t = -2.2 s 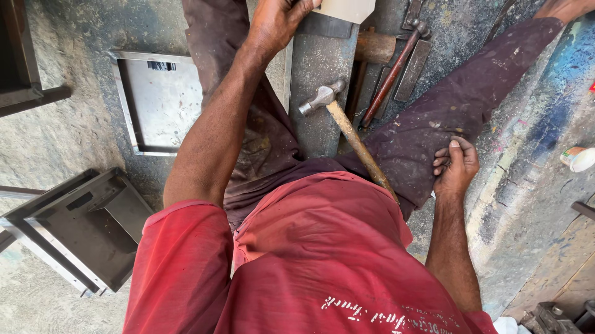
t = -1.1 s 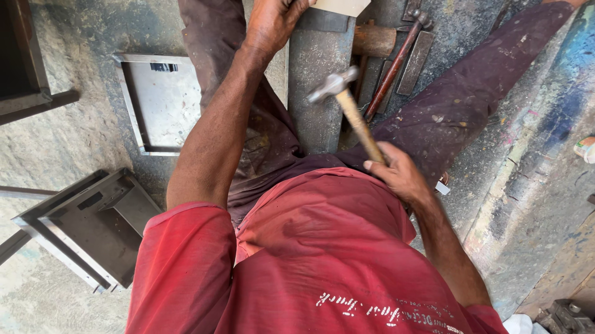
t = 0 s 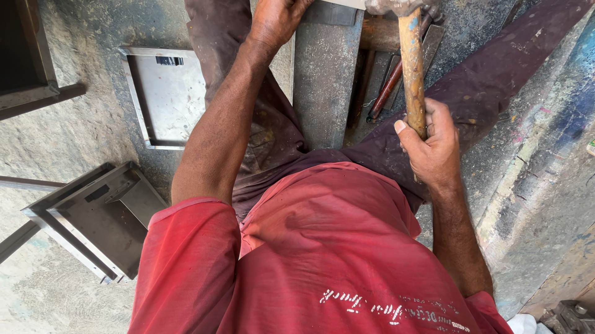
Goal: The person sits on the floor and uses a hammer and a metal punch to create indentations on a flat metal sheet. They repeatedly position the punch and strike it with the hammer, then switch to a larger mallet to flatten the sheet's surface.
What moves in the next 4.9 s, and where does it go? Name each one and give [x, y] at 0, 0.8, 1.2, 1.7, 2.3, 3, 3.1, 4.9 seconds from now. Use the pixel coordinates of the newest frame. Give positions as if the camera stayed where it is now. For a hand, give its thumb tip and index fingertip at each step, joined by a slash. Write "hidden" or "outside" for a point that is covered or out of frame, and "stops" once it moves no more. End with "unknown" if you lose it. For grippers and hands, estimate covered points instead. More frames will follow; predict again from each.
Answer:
ball-peen hammer with yellowish wooden handle: [413, 63] [362, 33] [513, 57] [410, 43] [393, 44] [551, 97] [359, 37] [388, 71]
flat notched metal sheet: [342, 3] [342, 3] [342, 3] [342, 3] [342, 3] [342, 3] [342, 3] outside
right hand: [399, 123]/[415, 102] [373, 84]/[385, 48] [427, 115]/[467, 71] [414, 109]/[431, 72] [395, 101]/[413, 64] [412, 110]/[412, 91] [384, 94]/[386, 68] [389, 115]/[402, 88]

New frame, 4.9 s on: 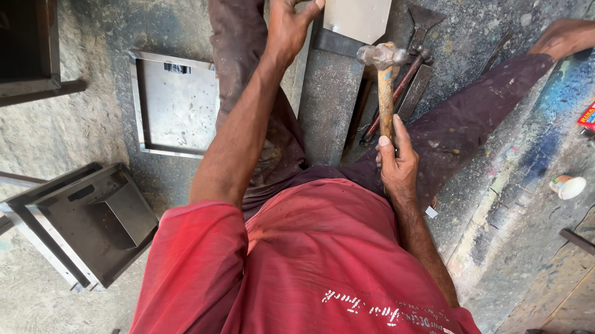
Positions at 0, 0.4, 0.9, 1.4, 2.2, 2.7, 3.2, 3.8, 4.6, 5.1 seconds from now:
ball-peen hammer with yellowish wooden handle: [386, 100] [392, 101] [389, 73] [397, 50] [369, 143] [387, 100] [384, 64] stops
small steel punch: hidden [331, 11] [337, 18] [335, 21] outside hidden hidden hidden hidden hidden
flat notched metal sheet: [357, 17] [358, 22] [358, 22] [358, 22] [358, 10] [348, 10] [337, 10] outside stops
left hand: [322, 3]/outside [334, 20]/[332, 11] [336, 27]/[333, 17] [335, 30]/[336, 15] outside unknown
right hand: [384, 140]/[396, 116] [387, 142]/[401, 119] [389, 122]/[403, 94] [400, 114]/[418, 81] [379, 162]/[378, 142] [388, 138]/[398, 114] [387, 102]/[397, 76] stops

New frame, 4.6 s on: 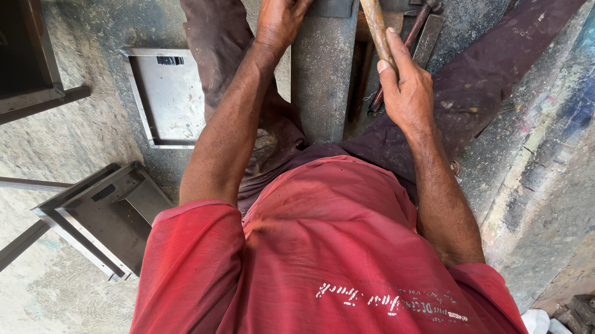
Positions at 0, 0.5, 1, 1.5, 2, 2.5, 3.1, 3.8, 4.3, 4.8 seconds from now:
ball-peen hammer with yellowish wooden handle: [376, 23] [378, 24] [392, 38] hidden [412, 67] [418, 54] [384, 69] [360, 132] stops
right hand: [384, 64]/[393, 29] [383, 64]/[393, 28] [388, 73]/[403, 38] [435, 100]/[457, 63] [408, 100]/[427, 62] [411, 94]/[433, 53] [390, 101]/[402, 65] [374, 141]/[365, 130] [379, 102]/[387, 75] outside

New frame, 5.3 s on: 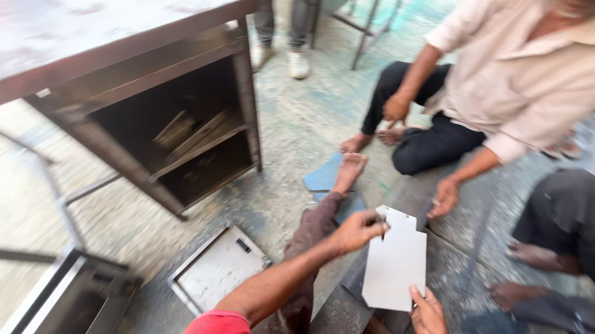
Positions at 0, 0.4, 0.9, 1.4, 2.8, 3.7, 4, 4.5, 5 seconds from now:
ball-peen hammer with yellowish wooden handle: outside outside outside outside outside outside [412, 313] outside outside
small steel punch: [382, 225] [347, 250] [347, 259] [347, 264] [361, 275] [362, 282] [364, 283] [360, 276] [365, 284]
flat notched metal sheet: [396, 263] [389, 254] [392, 251] [392, 255] [392, 263] stops
left hand: [387, 228]/[389, 227] [352, 250]/[349, 250] [354, 267]/[351, 266] [353, 272]/[349, 273] [363, 282]/[361, 278] [361, 284]/[360, 282] [363, 285]/[362, 281] [361, 281]/[358, 278] [364, 287]/[365, 280]
right hand: [413, 284]/[408, 276] [399, 270]/[400, 271] [394, 279]/[398, 278] [395, 273]/[398, 277] outside outside outside outside outside

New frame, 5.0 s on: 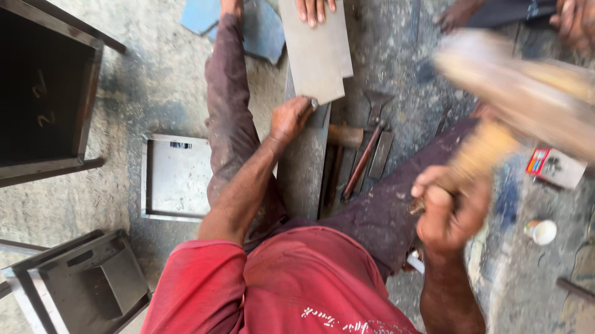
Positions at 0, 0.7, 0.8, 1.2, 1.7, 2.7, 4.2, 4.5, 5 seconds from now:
ball-peen hammer with yellowish wooden handle: [488, 144] [339, 201] [341, 201] [341, 201] [341, 201] [344, 194] [376, 138] [467, 106] [366, 142]
small steel punch: [313, 104] [279, 88] [281, 87] [289, 84] [279, 78] [300, 90] [304, 94] [308, 95] [301, 91]
flat notched metal sheet: [317, 48] [317, 48] [317, 48] [318, 53] [298, 62] [296, 54] stops
left hand: [314, 108]/[312, 101] [288, 89]/[287, 89] [290, 88]/[291, 89] [294, 83]/[295, 83] [281, 80]/[283, 77] [306, 95]/[304, 91] [307, 99]/[304, 94] [308, 99]/[306, 93] [306, 94]/[302, 91]
right hand: [435, 191]/[464, 161] [348, 212]/[347, 196] [347, 188]/[345, 177] [340, 101]/[337, 88] [345, 161]/[342, 155] [351, 227]/[357, 204] [375, 178]/[388, 153] [427, 170]/[449, 137] [371, 181]/[379, 155]

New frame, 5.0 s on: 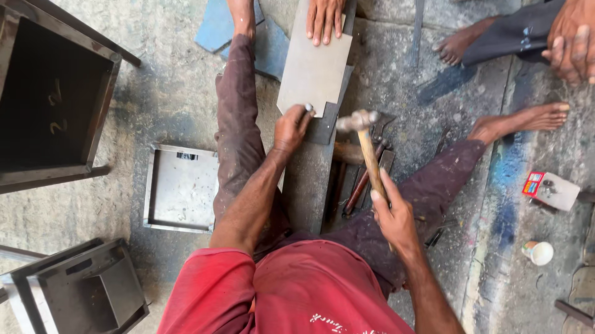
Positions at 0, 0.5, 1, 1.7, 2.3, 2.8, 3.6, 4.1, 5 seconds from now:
ball-peen hammer with yellowish wooden handle: [370, 160] [339, 216] [347, 142] [363, 172] [367, 167] [367, 134] [342, 226] stops
small steel punch: [308, 109] [280, 94] [283, 97] [311, 108] [317, 111] [322, 114] [300, 79] [234, 93] [324, 148]
flat notched metal sheet: [314, 65] [315, 70] [316, 71] [317, 71] [317, 71] [317, 71] [318, 69] [256, 55] [328, 85]
dark grey rectangular pad: [324, 125] [324, 125] [324, 125] [324, 125] [324, 125] [324, 125] [324, 125] [342, 86] [437, 84]
left hand: [313, 112]/[309, 108] [283, 92]/[285, 95] [288, 94]/[288, 97] [314, 111]/[313, 107] [318, 117]/[318, 110] [319, 118]/[319, 110] [300, 75]/[301, 79] [237, 89]/[238, 97] [327, 153]/[323, 144]
right hand: [374, 197]/[382, 172] [350, 240]/[351, 219] [352, 171]/[361, 151] [363, 207]/[372, 188] [365, 203]/[377, 182] [369, 176]/[379, 156] [345, 217]/[346, 201] [294, 121]/[297, 97] [354, 151]/[342, 143]

